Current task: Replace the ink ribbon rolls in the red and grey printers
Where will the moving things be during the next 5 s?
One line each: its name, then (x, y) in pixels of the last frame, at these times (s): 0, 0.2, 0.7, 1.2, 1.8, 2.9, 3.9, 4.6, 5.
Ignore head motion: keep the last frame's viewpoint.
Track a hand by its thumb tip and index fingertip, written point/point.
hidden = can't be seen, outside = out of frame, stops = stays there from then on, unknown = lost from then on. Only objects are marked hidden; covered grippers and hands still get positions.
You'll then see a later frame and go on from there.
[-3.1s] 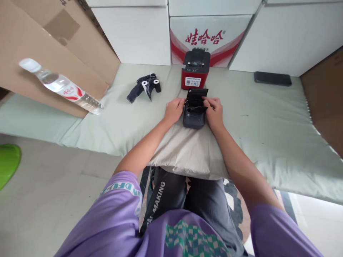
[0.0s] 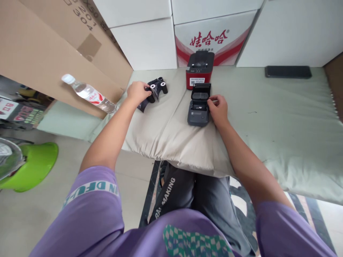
black ribbon roll with white core: (164, 87) (164, 87) (164, 87) (164, 87) (186, 84) (193, 94) (200, 100) (197, 94) (199, 99)

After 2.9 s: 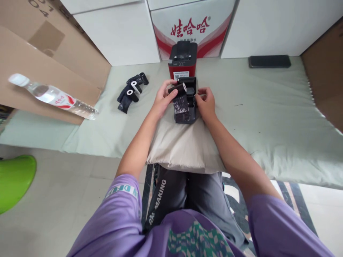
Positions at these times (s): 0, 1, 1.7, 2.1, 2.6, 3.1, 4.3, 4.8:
black ribbon roll with white core: (178, 90) (186, 96) (181, 89) (184, 94) (184, 95) (184, 94) (185, 97) (186, 94)
left hand: (179, 87)/(177, 84) (187, 101)/(184, 93) (183, 95)/(181, 87) (186, 101)/(186, 90) (188, 99)/(185, 93) (184, 99)/(182, 90) (185, 102)/(184, 94) (186, 96)/(185, 96)
right hand: (193, 92)/(197, 92) (194, 92)/(197, 92) (194, 92)/(197, 91) (195, 95)/(191, 93) (188, 98)/(190, 92) (189, 98)/(191, 92) (188, 100)/(191, 93) (193, 94)/(192, 93)

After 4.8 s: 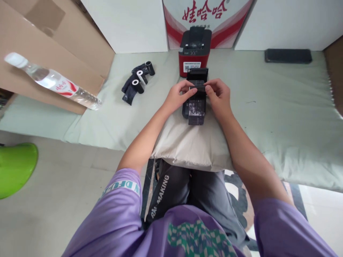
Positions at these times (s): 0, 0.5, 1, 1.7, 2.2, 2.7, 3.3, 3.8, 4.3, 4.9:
grey portable printer: (194, 106) (194, 106) (194, 105) (195, 105) (194, 103) (195, 103) (196, 95) (227, 69) (227, 70) (229, 73)
black ribbon roll with white core: (197, 87) (196, 94) (196, 88) hidden hidden hidden hidden hidden hidden hidden
left hand: (197, 89)/(194, 89) (193, 98)/(193, 91) (192, 94)/(194, 93) (192, 91)/(194, 90) (194, 95)/(195, 87) (186, 85)/(190, 80) (181, 81)/(185, 79) (183, 84)/(187, 83) (183, 84)/(187, 82) (186, 54)/(189, 49)
right hand: (206, 86)/(203, 87) (198, 96)/(198, 91) (200, 93)/(201, 89) (203, 88)/(201, 86) (198, 93)/(200, 82) (207, 94)/(205, 87) (186, 104)/(215, 78) (213, 78)/(245, 56) (217, 82)/(255, 58) (191, 62)/(205, 47)

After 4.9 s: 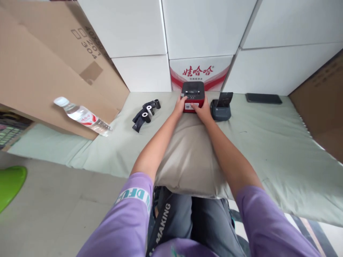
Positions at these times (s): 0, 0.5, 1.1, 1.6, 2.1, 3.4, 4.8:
red printer with black lid: (192, 97) (194, 128) (193, 126) (194, 127) (194, 127) (193, 128) (190, 127)
left hand: (187, 96)/(188, 92) (183, 133)/(182, 122) (185, 118)/(185, 106) (182, 124)/(184, 109) (183, 129)/(185, 110) (180, 130)/(181, 106) (178, 123)/(180, 107)
right hand: (191, 102)/(200, 92) (191, 142)/(202, 124) (154, 214)/(152, 216) (148, 190)/(153, 186) (159, 157)/(161, 160) (158, 157)/(160, 160) (206, 114)/(206, 119)

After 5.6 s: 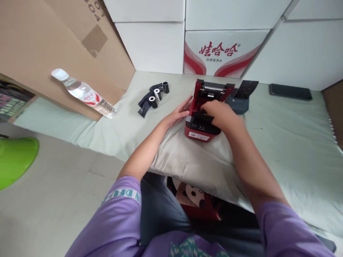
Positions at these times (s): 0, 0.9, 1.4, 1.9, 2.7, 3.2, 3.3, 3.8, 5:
black ribbon roll with white core: (204, 109) (206, 106) (218, 82) (207, 85) (189, 97) (189, 99) (189, 99) (190, 102) (171, 97)
right hand: (205, 114)/(201, 114) (207, 108)/(201, 102) (209, 88)/(211, 83) (207, 79)/(208, 87) (188, 103)/(190, 99) (189, 100)/(189, 100) (188, 101)/(188, 100) (187, 104)/(186, 100) (153, 169)/(153, 168)

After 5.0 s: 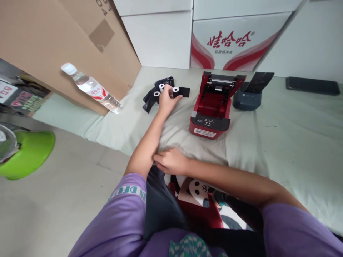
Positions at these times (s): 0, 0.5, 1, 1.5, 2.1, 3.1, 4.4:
black ribbon roll with white core: (157, 96) (157, 96) (157, 96) (160, 97) (152, 68) (216, 109) (214, 107)
left hand: (183, 96)/(174, 91) (183, 99)/(177, 94) (182, 96)/(173, 87) (161, 96)/(158, 91) (146, 80)/(149, 71) (207, 110)/(209, 104) (206, 111)/(212, 105)
right hand: (157, 165)/(157, 164) (157, 163)/(158, 163) (158, 163)/(159, 163) (157, 163)/(158, 163) (156, 162)/(157, 162) (156, 156)/(158, 158) (158, 153)/(160, 157)

